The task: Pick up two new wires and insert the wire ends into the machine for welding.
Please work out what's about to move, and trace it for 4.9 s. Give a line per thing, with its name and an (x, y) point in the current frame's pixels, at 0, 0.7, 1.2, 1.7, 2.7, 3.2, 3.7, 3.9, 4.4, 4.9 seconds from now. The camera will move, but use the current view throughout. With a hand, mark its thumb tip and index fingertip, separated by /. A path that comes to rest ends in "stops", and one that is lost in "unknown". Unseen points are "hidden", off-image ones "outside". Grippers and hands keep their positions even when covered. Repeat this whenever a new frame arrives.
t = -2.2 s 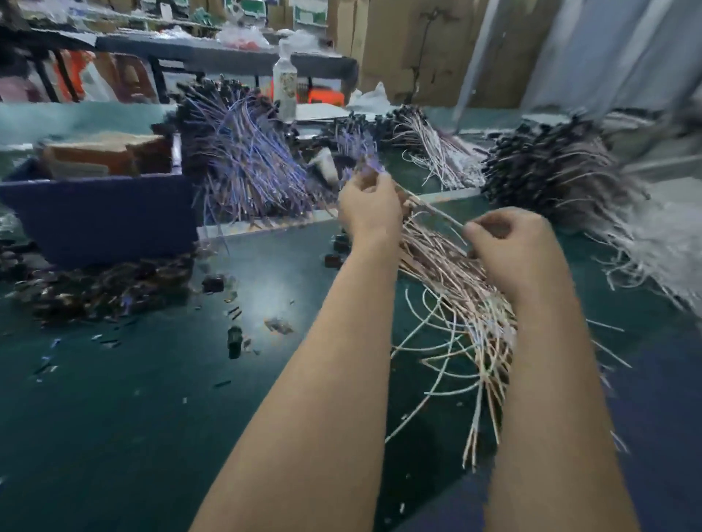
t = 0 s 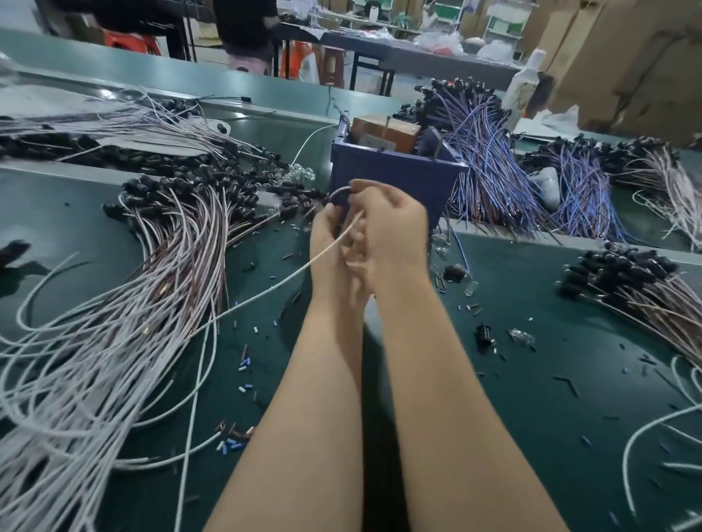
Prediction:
black bulb socket with white and brown wires: (338, 239) (420, 235) (444, 281) (404, 269) (395, 254) (399, 275) (395, 268) (397, 270) (408, 341) (417, 328)
left hand: (339, 207)/(355, 206) (368, 197)/(383, 203) (399, 201)/(440, 225) (401, 211)/(417, 212) (388, 222)/(394, 224) (392, 226)/(402, 231) (390, 224)/(397, 232) (395, 224)/(405, 235) (363, 203)/(372, 205) (407, 228)/(411, 235)
right hand: (358, 199)/(347, 186) (454, 168)/(434, 192) (438, 197)/(426, 206) (416, 224)/(407, 254) (403, 249)/(402, 259) (426, 309)/(443, 321) (435, 200)/(426, 195) (444, 196)/(432, 194) (385, 236)/(376, 257) (428, 218)/(411, 216)

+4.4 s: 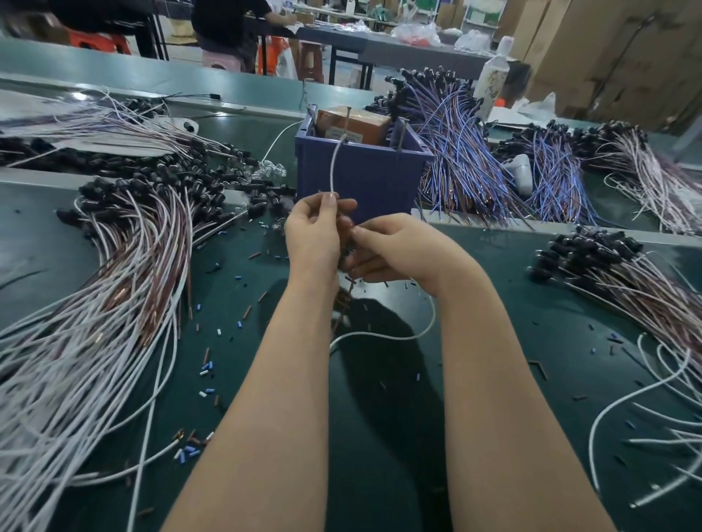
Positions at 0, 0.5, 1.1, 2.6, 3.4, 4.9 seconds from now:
black bulb socket with white and brown wires: (378, 335) (390, 321) (377, 322) stops
left hand: (328, 197)/(336, 198) (374, 221)/(379, 228) (350, 211)/(359, 219) (359, 202)/(354, 186) (360, 207)/(345, 172) (356, 212)/(341, 177)
right hand: (351, 229)/(342, 251) (395, 209)/(379, 208) (395, 222)/(405, 203) (403, 218)/(402, 185) (394, 221)/(391, 192) (416, 219)/(418, 202)

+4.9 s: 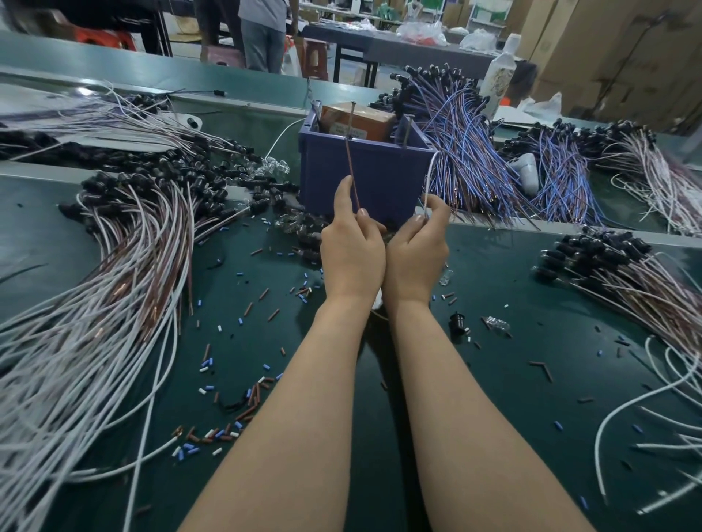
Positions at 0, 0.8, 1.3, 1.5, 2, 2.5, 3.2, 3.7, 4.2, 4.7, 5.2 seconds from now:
left hand: (360, 209)/(344, 173) (361, 210)/(342, 173) (348, 202)/(335, 169) (337, 200)/(325, 169) (357, 207)/(349, 177) (358, 205)/(350, 176) (359, 206)/(353, 175) stops
right hand: (421, 216)/(423, 200) (418, 214)/(420, 187) (429, 215)/(435, 196) (437, 219)/(440, 200) (403, 217)/(404, 184) (407, 208)/(402, 189) (399, 215)/(403, 181) (411, 209)/(409, 186) (426, 211)/(427, 188) (401, 211)/(400, 186) (422, 208)/(424, 180)

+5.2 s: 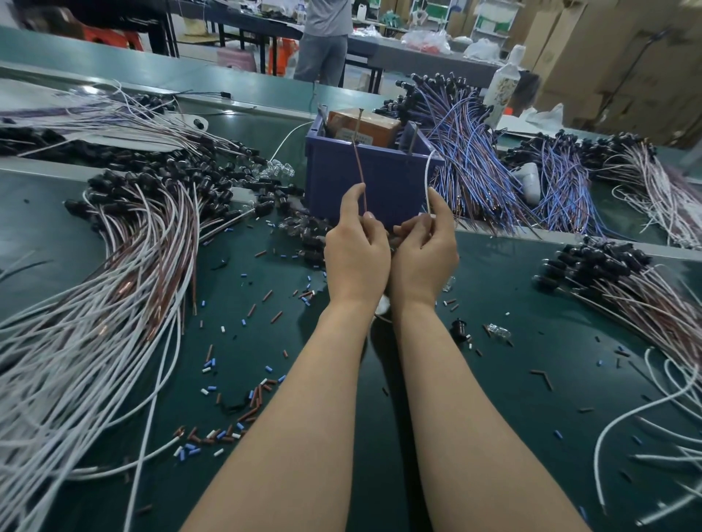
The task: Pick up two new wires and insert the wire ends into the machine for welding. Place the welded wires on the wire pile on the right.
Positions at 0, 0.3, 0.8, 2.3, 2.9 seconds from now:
black bulb socket with white and brown wires: (383, 318) (383, 318) (382, 318) (556, 147) (689, 350)
left hand: (368, 212)/(362, 182) (368, 212)/(362, 183) (365, 212)/(364, 180) (508, 107)/(538, 120) (673, 317)/(673, 317)
right hand: (426, 215)/(430, 188) (411, 222)/(410, 188) (408, 226)/(406, 190) (612, 156)/(582, 175) (699, 355)/(691, 349)

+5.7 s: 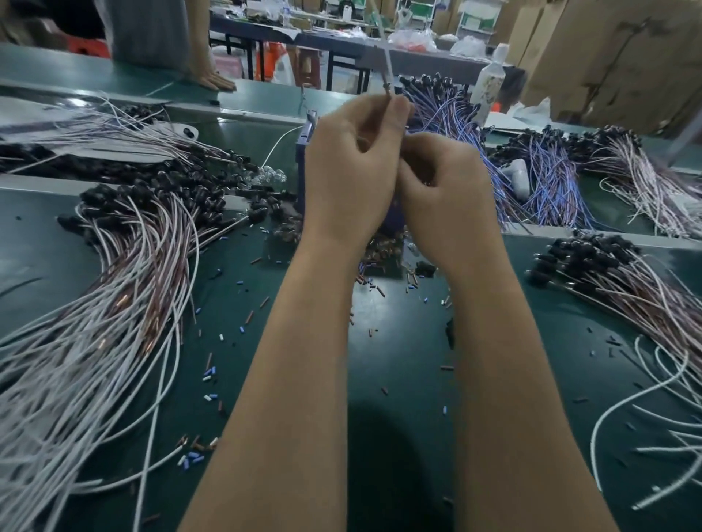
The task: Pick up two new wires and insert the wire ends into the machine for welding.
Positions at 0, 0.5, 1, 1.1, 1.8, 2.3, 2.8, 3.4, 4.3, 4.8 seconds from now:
black bulb socket with white and brown wires: (395, 110) (386, 266) (396, 266) (381, 284) (372, 287) (375, 286) (372, 285) (375, 280) (376, 244) (380, 245)
right hand: (385, 158)/(367, 160) (402, 210)/(391, 233) (418, 209)/(406, 208) (408, 218)/(400, 221) (382, 204)/(369, 224) (384, 204)/(370, 209) (387, 209)/(393, 191) (397, 215)/(400, 198) (393, 223)/(390, 192) (395, 223)/(390, 193)

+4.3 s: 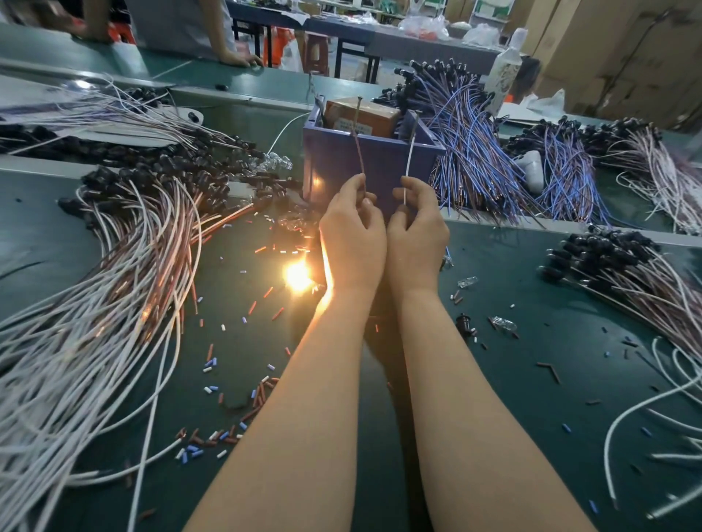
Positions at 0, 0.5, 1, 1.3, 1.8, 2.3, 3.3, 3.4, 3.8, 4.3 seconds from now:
black bulb socket with white and brown wires: (384, 236) (387, 237) (388, 237) (389, 237) (388, 236) (389, 240) (398, 280) (387, 276) (383, 228) (461, 186)
left hand: (363, 203)/(360, 175) (364, 204)/(363, 176) (364, 204)/(363, 176) (364, 205)/(365, 175) (360, 205)/(359, 176) (363, 205)/(367, 180) (352, 210)/(359, 199) (337, 204)/(337, 190) (359, 190)/(368, 224) (435, 136)/(456, 164)
right hand: (402, 214)/(400, 182) (404, 214)/(399, 183) (404, 211)/(399, 183) (405, 211)/(399, 182) (403, 213)/(399, 181) (401, 210)/(395, 184) (418, 186)/(401, 175) (375, 253)/(361, 244) (387, 219)/(386, 217) (479, 212)/(473, 227)

